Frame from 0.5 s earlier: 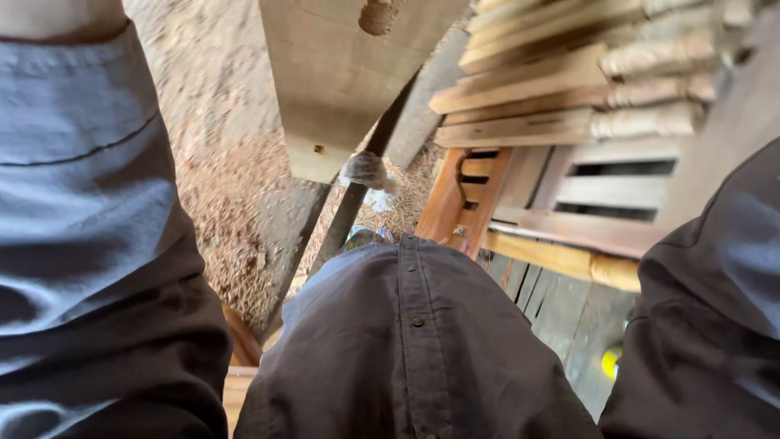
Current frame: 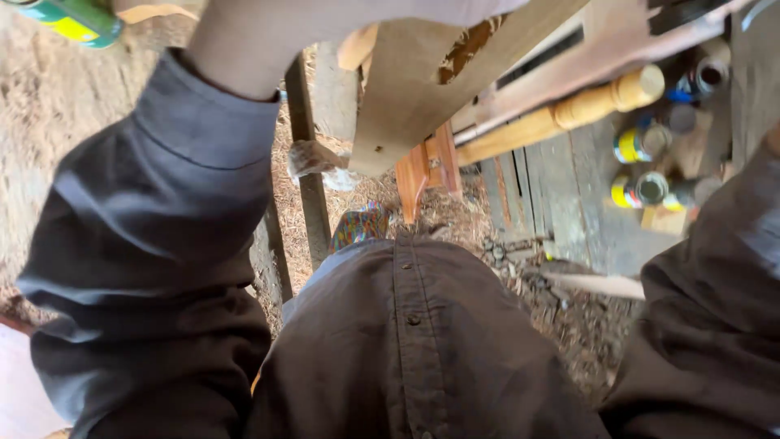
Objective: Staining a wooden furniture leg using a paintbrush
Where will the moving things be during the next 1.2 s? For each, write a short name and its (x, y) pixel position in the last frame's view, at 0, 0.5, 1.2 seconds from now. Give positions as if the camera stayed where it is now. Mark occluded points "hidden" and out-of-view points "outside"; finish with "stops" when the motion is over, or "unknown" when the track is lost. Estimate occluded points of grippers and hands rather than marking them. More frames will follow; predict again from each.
turned wooden furniture leg: (361, 91) (626, 146) (612, 159)
paintbrush with yellow and blue handle: hidden outside (609, 196)

